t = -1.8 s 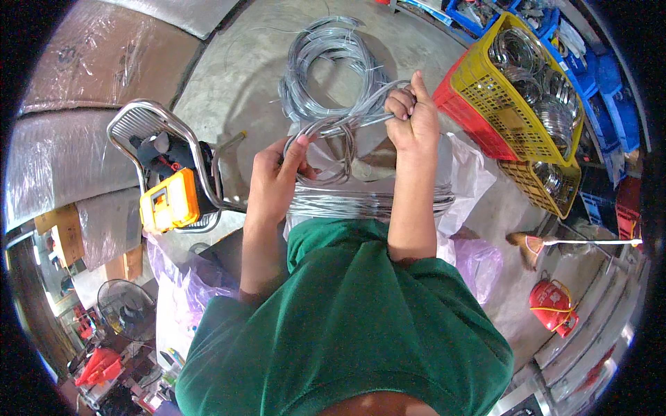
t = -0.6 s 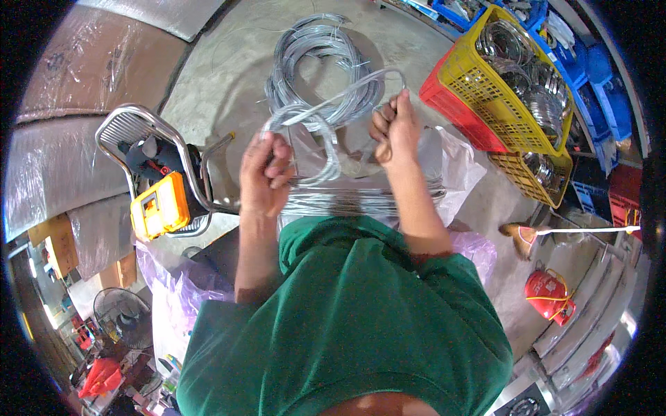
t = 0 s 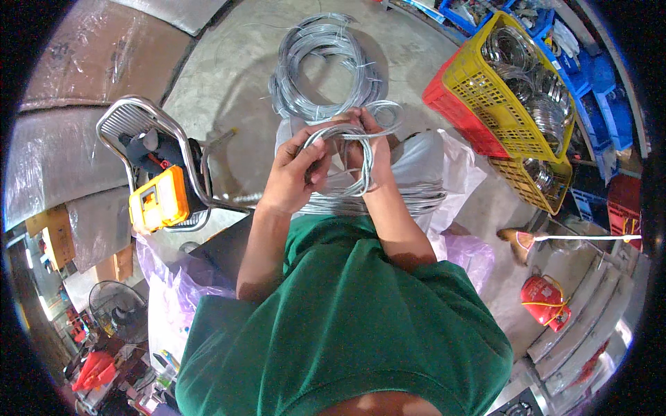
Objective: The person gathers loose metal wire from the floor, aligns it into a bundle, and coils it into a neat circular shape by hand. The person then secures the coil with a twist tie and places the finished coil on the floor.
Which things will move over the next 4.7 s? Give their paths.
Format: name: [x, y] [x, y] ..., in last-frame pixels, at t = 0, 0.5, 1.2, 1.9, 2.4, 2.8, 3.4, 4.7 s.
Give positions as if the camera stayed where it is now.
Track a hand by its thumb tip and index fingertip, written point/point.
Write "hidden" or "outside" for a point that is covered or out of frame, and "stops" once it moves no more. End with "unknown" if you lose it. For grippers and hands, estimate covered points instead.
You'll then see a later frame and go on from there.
small coil of silver wire: [341, 153] [322, 146] [336, 132] [347, 136] [340, 136] [291, 105] [324, 110] [324, 119]
left hand: [320, 141]/[333, 128] [299, 130]/[308, 119] [311, 134]/[323, 124] [332, 127]/[334, 143] [308, 110]/[322, 132] [247, 81]/[265, 99] [285, 112]/[310, 130] [299, 110]/[307, 126]
right hand: [363, 107]/[358, 114] [360, 120]/[347, 126] [344, 141]/[343, 126] [350, 143]/[345, 133] [360, 148]/[358, 148] [423, 141]/[423, 137] [371, 134]/[365, 139] [362, 118]/[335, 112]

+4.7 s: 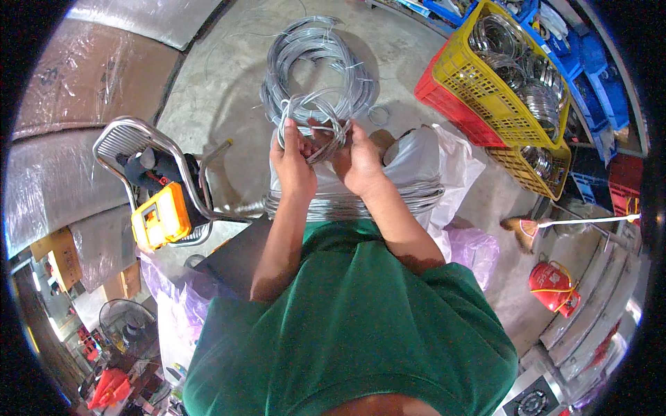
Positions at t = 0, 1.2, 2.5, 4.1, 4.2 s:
small coil of silver wire: [313, 127] [333, 144] [338, 133] hidden hidden
left hand: [287, 121]/[296, 135] [312, 124]/[348, 138] [302, 108]/[312, 135] [328, 204]/[327, 198] [329, 200]/[326, 195]
right hand: [352, 122]/[324, 119] [345, 154]/[339, 150] [372, 123]/[377, 103] [368, 204]/[368, 189] [368, 205]/[369, 190]

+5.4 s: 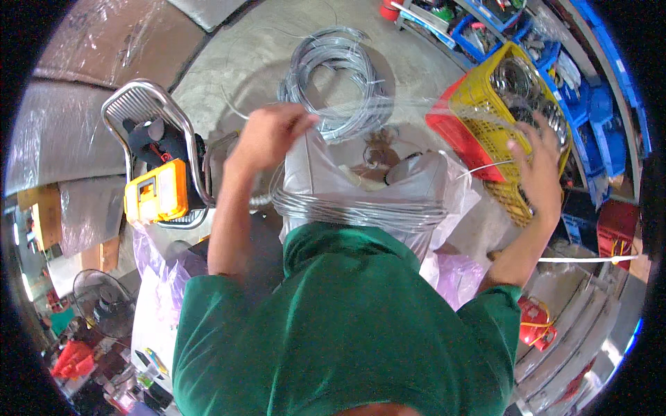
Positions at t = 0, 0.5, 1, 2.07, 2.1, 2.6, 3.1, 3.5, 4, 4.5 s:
long silver wire strands: [406, 105] [381, 141] [375, 106] [419, 115] [420, 113] outside [319, 96] [384, 119] [289, 39] [339, 114]
left hand: [321, 125]/[309, 126] [339, 143]/[327, 134] [371, 117]/[337, 64] [380, 158]/[394, 152] [388, 161]/[399, 164] [267, 34]/[285, 26] [359, 133]/[354, 147] [355, 118]/[353, 166] [189, 100]/[245, 147] [361, 164]/[342, 162]
right hand: [513, 135]/[523, 117] [432, 159]/[432, 155] [388, 149]/[385, 143] [466, 101]/[465, 94] [465, 93]/[464, 84] [336, 141]/[334, 136] [386, 140]/[397, 122] [411, 113]/[417, 75] [326, 157]/[324, 163] [363, 184]/[376, 171]

